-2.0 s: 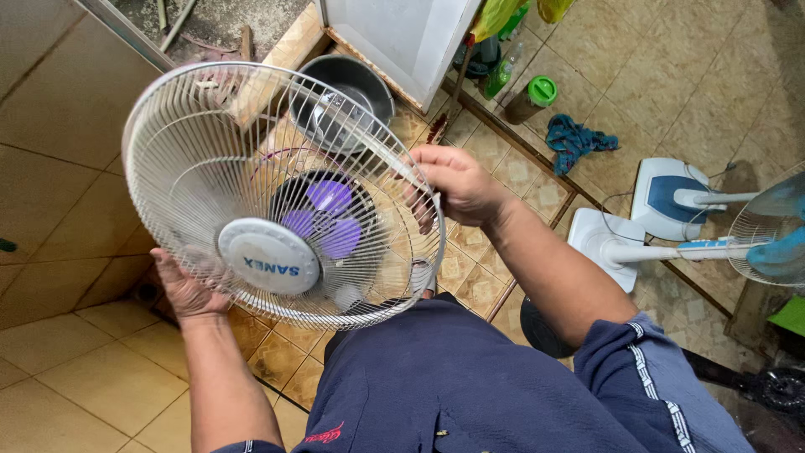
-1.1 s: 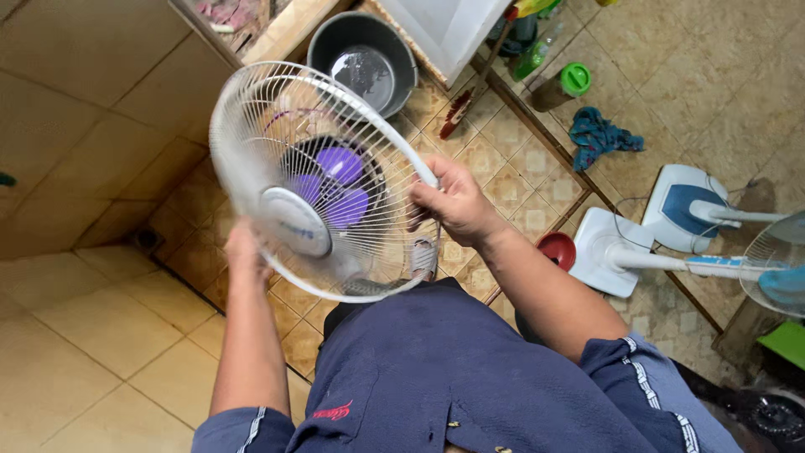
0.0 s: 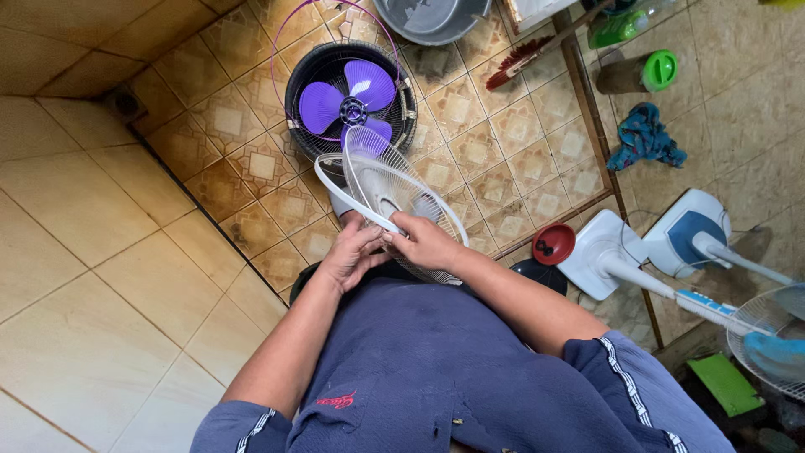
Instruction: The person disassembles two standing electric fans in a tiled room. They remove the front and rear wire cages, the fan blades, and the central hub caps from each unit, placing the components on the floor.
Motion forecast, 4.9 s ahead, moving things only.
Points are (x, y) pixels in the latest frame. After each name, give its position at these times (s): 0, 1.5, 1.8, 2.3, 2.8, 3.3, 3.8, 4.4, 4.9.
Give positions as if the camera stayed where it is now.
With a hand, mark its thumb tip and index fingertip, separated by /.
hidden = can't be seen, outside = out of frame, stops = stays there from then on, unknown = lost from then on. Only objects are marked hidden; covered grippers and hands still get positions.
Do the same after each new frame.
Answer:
white wire front fan cage: (396, 201) (337, 107) (338, 117) (356, 104) stops
white plastic cage rim ring: (387, 211) (471, 213) (436, 250) (451, 229) (500, 192) (564, 179) (599, 181) (609, 195) (488, 171)
left hand: (376, 229)/(378, 211) (335, 162)/(336, 158) (328, 164)/(325, 166) (455, 189)/(447, 205) (523, 217)/(520, 216) (595, 179)/(585, 179) (636, 162)/(631, 156) (673, 186)/(665, 181) (532, 176)/(532, 177)
right hand: (386, 236)/(392, 233) (474, 233)/(476, 230) (465, 257)/(469, 259) (484, 273)/(489, 272) (556, 300)/(563, 296) (628, 301)/(649, 289) (654, 277)/(654, 277) (704, 305)/(705, 302) (644, 277)/(651, 261)

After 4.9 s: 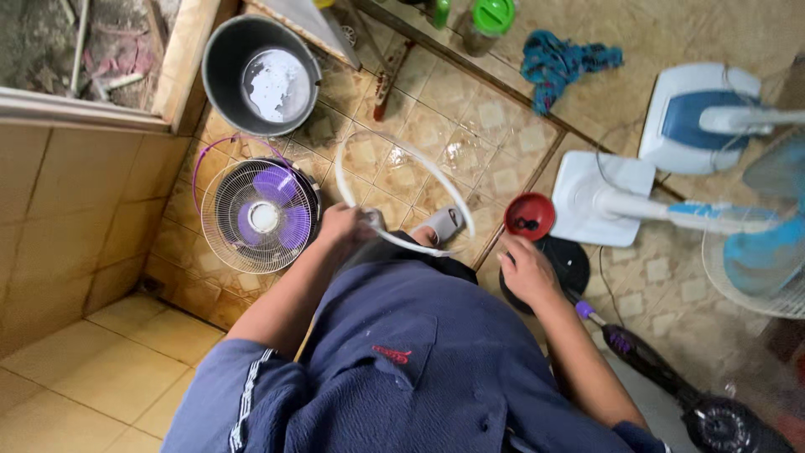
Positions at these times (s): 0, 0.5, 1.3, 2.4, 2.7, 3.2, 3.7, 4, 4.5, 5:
white plastic cage rim ring: (405, 193) (260, 117) (273, 103) stops
left hand: (361, 211)/(365, 210) (248, 159)/(252, 157) (296, 183)/(299, 187) (505, 161)/(505, 162) (677, 181)/(670, 182) outside/(786, 197) (797, 194)/(783, 216) (804, 193)/(797, 210) outside/(781, 205) (800, 205)/(791, 202)
right hand: (501, 255)/(503, 234) (484, 295)/(489, 288) (462, 281)/(467, 276) (610, 282)/(606, 277) (766, 271)/(761, 261) outside outside outside stops

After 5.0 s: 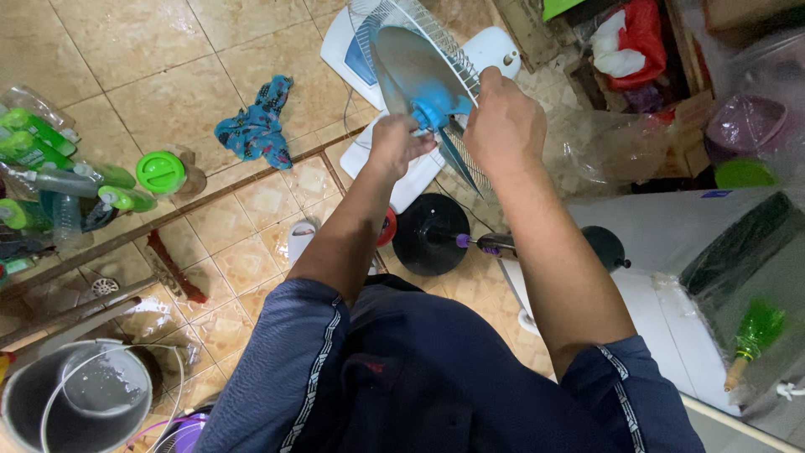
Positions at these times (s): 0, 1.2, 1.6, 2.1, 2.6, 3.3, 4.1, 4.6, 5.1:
blue fan hub cap: (421, 117) (426, 117) (428, 118) (429, 116) (434, 118) (439, 118) (435, 118) stops
left hand: (415, 120)/(415, 118) (416, 112)/(429, 125) (407, 113)/(428, 125) (411, 105)/(431, 118) (423, 111)/(434, 121) (428, 127)/(426, 113) (428, 124)/(424, 108) (423, 113)/(430, 114) (417, 111)/(431, 116)
right hand: (476, 108)/(487, 91) (483, 107)/(493, 88) (487, 107)/(496, 90) (487, 110)/(498, 92) (492, 109)/(503, 92) (497, 109)/(510, 90) (499, 107)/(511, 92) (494, 106)/(504, 91) (493, 106)/(504, 90)

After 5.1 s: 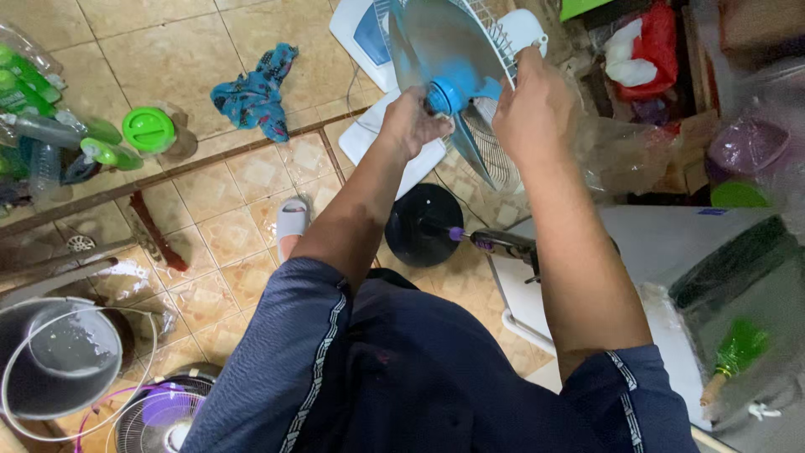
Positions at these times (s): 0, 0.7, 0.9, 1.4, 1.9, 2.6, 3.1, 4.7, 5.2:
blue fan hub cap: (439, 97) (440, 96) (442, 100) (444, 100) (446, 96) (438, 101) (438, 101) (410, 127) (372, 200)
left hand: (425, 89)/(439, 96) (433, 100)/(430, 93) (431, 98)/(428, 91) (436, 103)/(438, 90) (439, 102)/(437, 95) (441, 114)/(431, 94) (422, 96)/(435, 112) (409, 129)/(405, 125) (357, 202)/(378, 187)
right hand: (508, 87)/(521, 70) (508, 85)/(522, 73) (510, 88)/(525, 74) (517, 88)/(533, 72) (523, 91)/(529, 73) (512, 95)/(520, 82) (512, 95)/(519, 88) unknown

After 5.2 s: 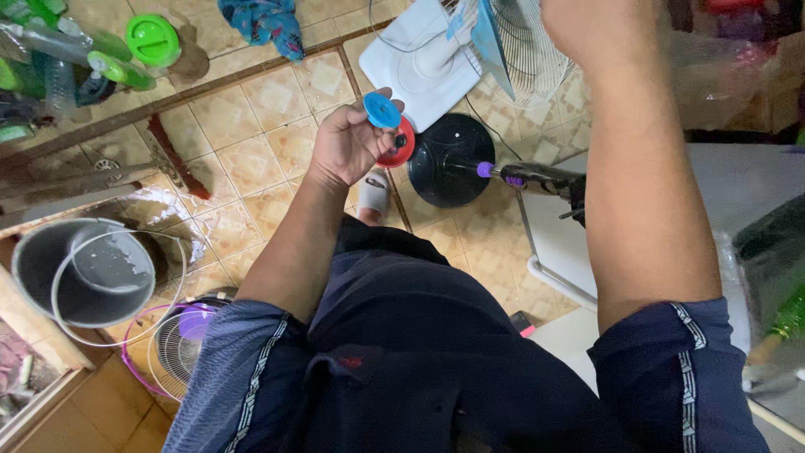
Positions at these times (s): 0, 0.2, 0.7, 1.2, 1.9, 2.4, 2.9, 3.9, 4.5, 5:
blue fan hub cap: (381, 111) (374, 111) (357, 135) (371, 211) (406, 165) (378, 138) stops
blue three-blade fan propeller: (488, 35) (488, 35) (488, 35) (488, 35) (488, 35) (488, 35) (488, 35) outside outside outside
left hand: (361, 109)/(387, 92) (347, 112)/(373, 97) (317, 135)/(347, 127) (354, 199)/(367, 208) (353, 216)/(361, 220) (352, 212)/(359, 215) (368, 134)/(376, 136) outside outside outside

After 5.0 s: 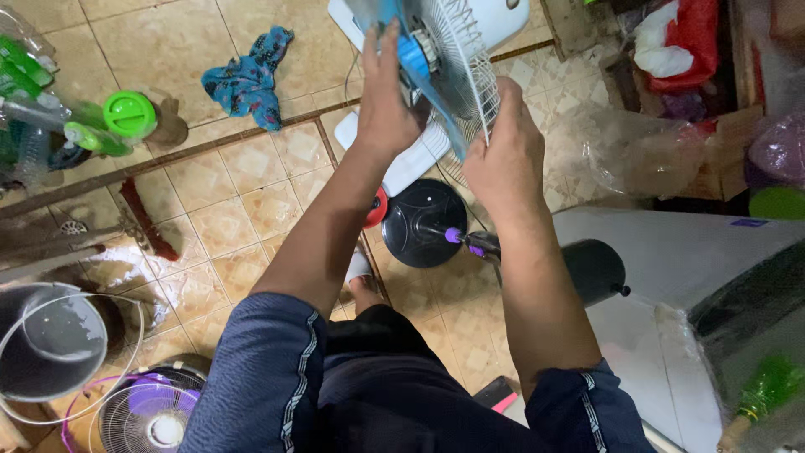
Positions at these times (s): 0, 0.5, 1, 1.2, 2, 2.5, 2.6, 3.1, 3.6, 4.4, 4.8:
blue three-blade fan propeller: (410, 57) (412, 57) (401, 68) (389, 74) (318, 217) (260, 284) (254, 295) (174, 412) (184, 445) (163, 449) (163, 449)
left hand: (428, 99)/(390, 26) (423, 91)/(397, 28) (401, 58)/(406, 62) (386, 57)/(399, 68) (293, 224)/(315, 223) (214, 330)/(235, 321) (206, 346)/(226, 335) outside outside (208, 450)/(219, 442) (204, 417)/(209, 413)
right hand: (482, 134)/(497, 79) (489, 129)/(503, 72) (490, 130)/(507, 74) (492, 129)/(506, 75) (452, 145)/(485, 87) unknown

